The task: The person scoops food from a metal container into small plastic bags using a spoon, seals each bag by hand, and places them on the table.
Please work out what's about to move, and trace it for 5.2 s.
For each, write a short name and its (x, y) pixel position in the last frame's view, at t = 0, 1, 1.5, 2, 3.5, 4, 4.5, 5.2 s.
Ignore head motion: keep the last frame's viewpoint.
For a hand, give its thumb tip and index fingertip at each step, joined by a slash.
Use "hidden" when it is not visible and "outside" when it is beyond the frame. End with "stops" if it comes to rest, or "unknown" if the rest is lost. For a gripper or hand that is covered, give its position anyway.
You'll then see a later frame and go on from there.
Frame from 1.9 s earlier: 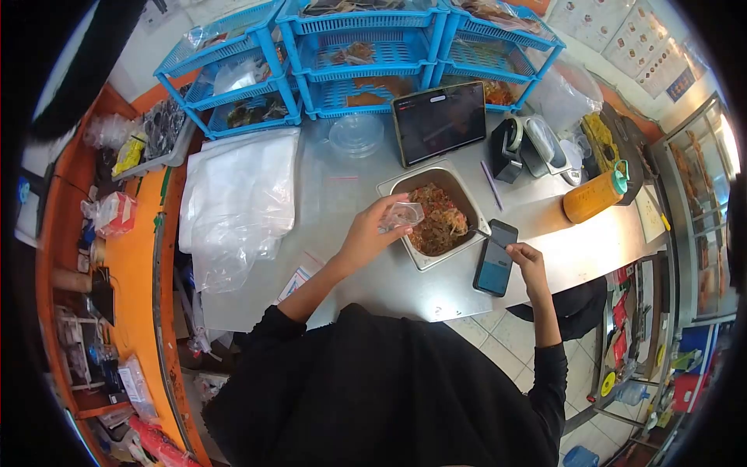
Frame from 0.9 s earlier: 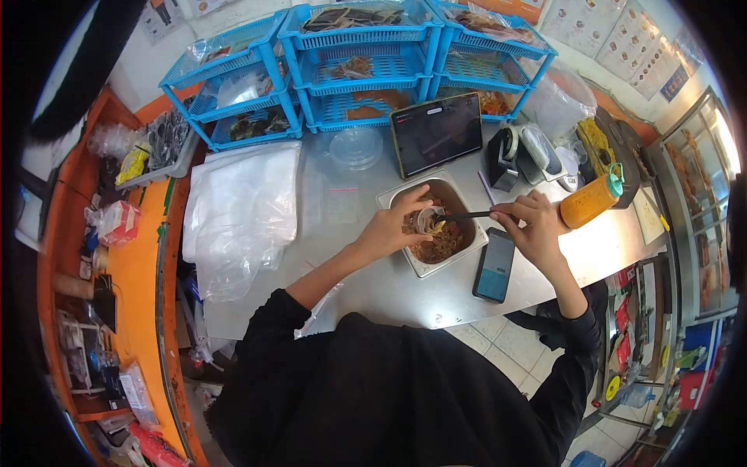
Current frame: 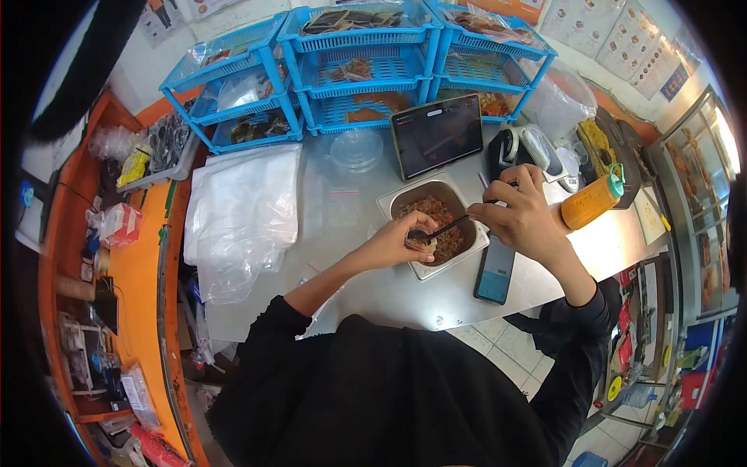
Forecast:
small clear zip bag: (420, 242) (424, 257) (433, 244) (429, 247) (412, 243) (405, 243) (385, 259) (346, 283)
left hand: (433, 262)/(434, 224) (434, 270)/(435, 250) (419, 251)/(416, 242) (419, 235)/(432, 229) (413, 251)/(416, 222) (400, 250)/(395, 221) (384, 266)/(385, 238) (338, 281)/(350, 263)
right hand: (481, 219)/(475, 212) (478, 226)/(477, 217) (486, 225)/(482, 218) (486, 230)/(476, 222) (518, 231)/(506, 220) (510, 242)/(497, 235) (419, 267)/(412, 258) (362, 288)/(357, 278)

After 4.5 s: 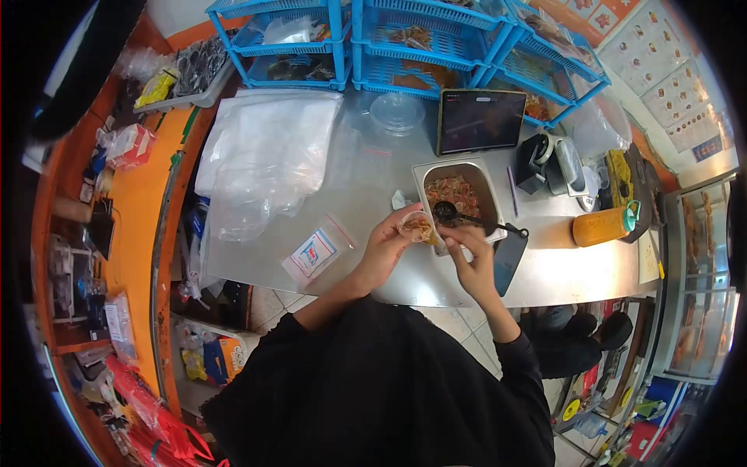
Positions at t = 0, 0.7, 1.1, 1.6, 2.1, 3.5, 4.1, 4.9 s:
small clear zip bag: (417, 228) (374, 243) (346, 251) (331, 256) (319, 263) (326, 246) (339, 212) (334, 169)
left hand: (414, 234)/(420, 207) (366, 239)/(382, 224) (349, 252)/(362, 243) (312, 251)/(332, 242) (306, 259)/(324, 239) (315, 229)/(329, 230) (327, 214)/(333, 184) (315, 180)/(300, 137)
right hand: (447, 243)/(443, 233) (389, 251)/(385, 240) (357, 267)/(358, 261) (345, 264)/(357, 245) (323, 275)/(339, 256) (356, 253)/(353, 224) (355, 221)/(373, 157) (370, 168)/(361, 117)

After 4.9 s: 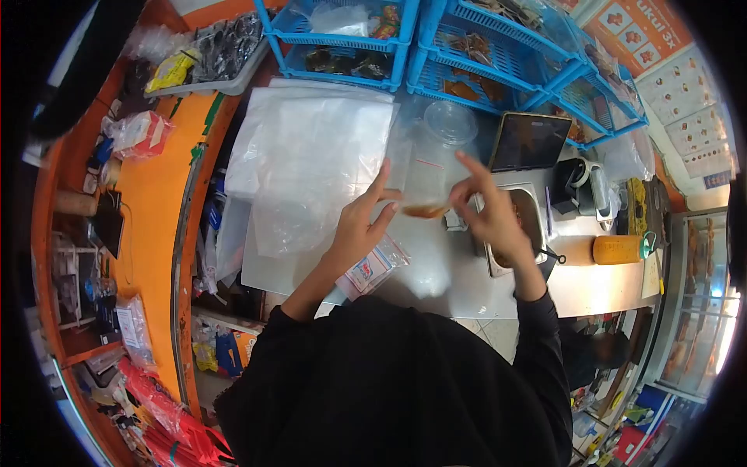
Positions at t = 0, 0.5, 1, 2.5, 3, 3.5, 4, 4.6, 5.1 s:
small clear zip bag: hidden hidden (398, 260) (443, 267) (465, 282) (478, 306) (486, 303) (483, 325) (484, 355)
left hand: (398, 210)/(385, 161) (398, 269)/(378, 229) (403, 278)/(391, 246) (427, 267)/(432, 265) (454, 286)/(452, 284) (474, 305)/(475, 303) (484, 300)/(487, 294) (492, 315)/(483, 314) (496, 338)/(485, 340)
right hand: (457, 204)/(461, 154) (464, 171)/(462, 166) (402, 266)/(404, 257) (451, 269)/(462, 284) (466, 296)/(473, 286) (478, 317)/(480, 321) (485, 318)/(485, 327) (489, 335)/(494, 334) (490, 366)/(490, 367)

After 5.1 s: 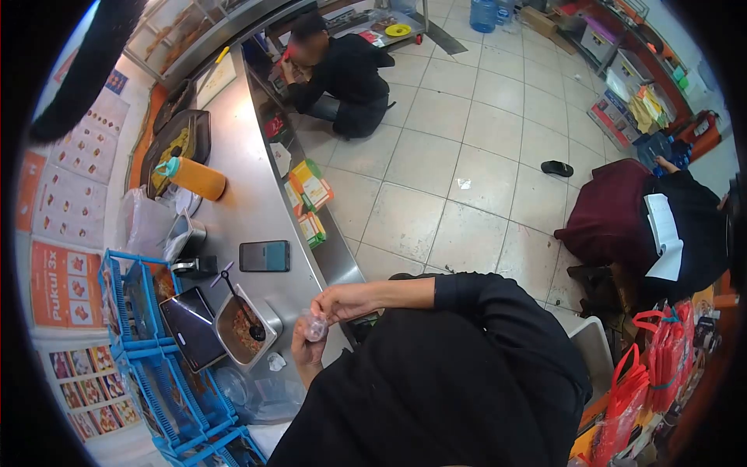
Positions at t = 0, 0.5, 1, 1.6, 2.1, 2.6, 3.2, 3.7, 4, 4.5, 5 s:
black long-handled spoon: (239, 305) (239, 305) (239, 305) (239, 305) (239, 305) (239, 305) (239, 305) (249, 315) (250, 315) (247, 324) (247, 322)
small clear zip bag: (315, 328) (306, 326) (300, 297) (297, 309) (294, 320) (301, 349) (308, 365) (291, 374) (281, 328) (279, 328) (279, 346)
left hand: (294, 330)/(307, 329) (283, 318)/(285, 292) (319, 307)/(286, 288) (310, 307)/(300, 307) (292, 334)/(293, 338) (314, 347)/(287, 334) (316, 351)/(297, 356) (287, 366)/(283, 370) (288, 322)/(272, 321) (284, 323)/(270, 321) (283, 338)/(269, 339)
right hand: (320, 314)/(319, 316) (315, 320)/(283, 304) (306, 286)/(307, 277) (302, 318)/(300, 315) (302, 317)/(301, 317) (311, 367)/(300, 351) (318, 381)/(310, 369) (241, 301)/(237, 300) (240, 296)/(236, 296) (232, 309)/(232, 314) (231, 311)/(230, 314)

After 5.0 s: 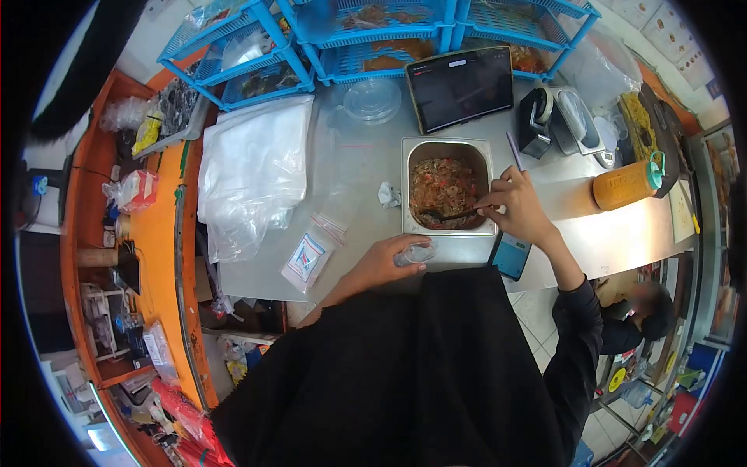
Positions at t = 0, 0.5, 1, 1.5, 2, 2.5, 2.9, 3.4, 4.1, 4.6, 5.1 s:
black long-handled spoon: (460, 214) (468, 215) (452, 227) (470, 212) (473, 223) (452, 225) (483, 209) (456, 221) (488, 215) (512, 196) (486, 182)
small clear zip bag: (416, 253) (413, 253) (413, 252) (402, 243) (376, 201) (385, 198) (377, 194) (380, 195) (386, 174) (419, 180) (436, 184)
left hand: (423, 269)/(428, 241) (420, 268)/(427, 242) (420, 268)/(427, 241) (409, 261)/(418, 232) (383, 218)/(384, 186) (391, 213)/(392, 182) (382, 207)/(383, 179) (386, 204)/(387, 177) (395, 188)/(392, 160) (422, 193)/(422, 152) (436, 202)/(443, 152)
right hand: (485, 213)/(482, 207) (502, 217)/(503, 211) (484, 236)/(480, 230) (502, 219)/(502, 220) (499, 229)/(502, 224) (474, 227)/(473, 224) (507, 219)/(509, 218) (487, 231)/(489, 229) (510, 227)/(510, 230) (535, 209)/(535, 211) (515, 183)/(518, 179)

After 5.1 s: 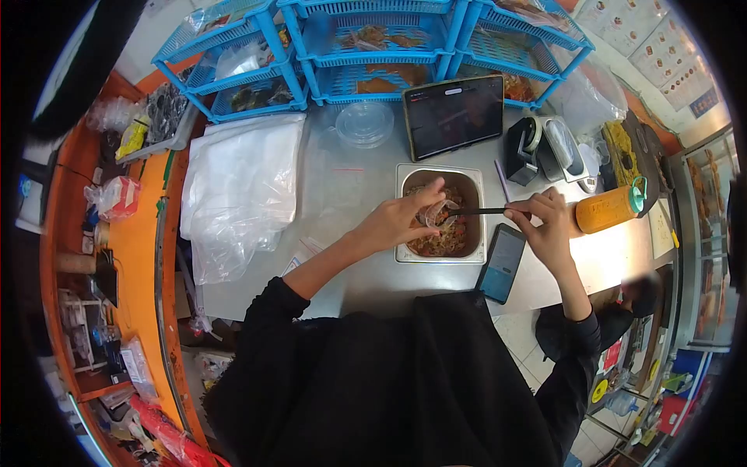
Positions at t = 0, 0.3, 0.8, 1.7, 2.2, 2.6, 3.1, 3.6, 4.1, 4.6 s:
black long-handled spoon: (479, 211) (475, 209) (475, 211) (466, 231) stops
small clear zip bag: (434, 214) (434, 211) (434, 208) (441, 266) (442, 299) (439, 313) (340, 370) (314, 377) (325, 364) (350, 338)
left hand: (432, 231)/(444, 183) (435, 231)/(442, 189) (429, 227)/(437, 195) (437, 269)/(454, 240) (431, 293)/(442, 265) (404, 308)/(421, 288) (341, 356)/(350, 342) (316, 373)/(322, 366) (294, 340)/(301, 336) (340, 336)/(332, 335)
right hand: (510, 214)/(512, 209) (524, 222)/(512, 207) (528, 224)/(519, 212) (465, 269)/(460, 268) (460, 302)/(460, 302) (449, 332)/(456, 334) (368, 387)/(377, 386) (308, 395)/(319, 388) (346, 390)/(341, 372) (358, 366)/(377, 319)

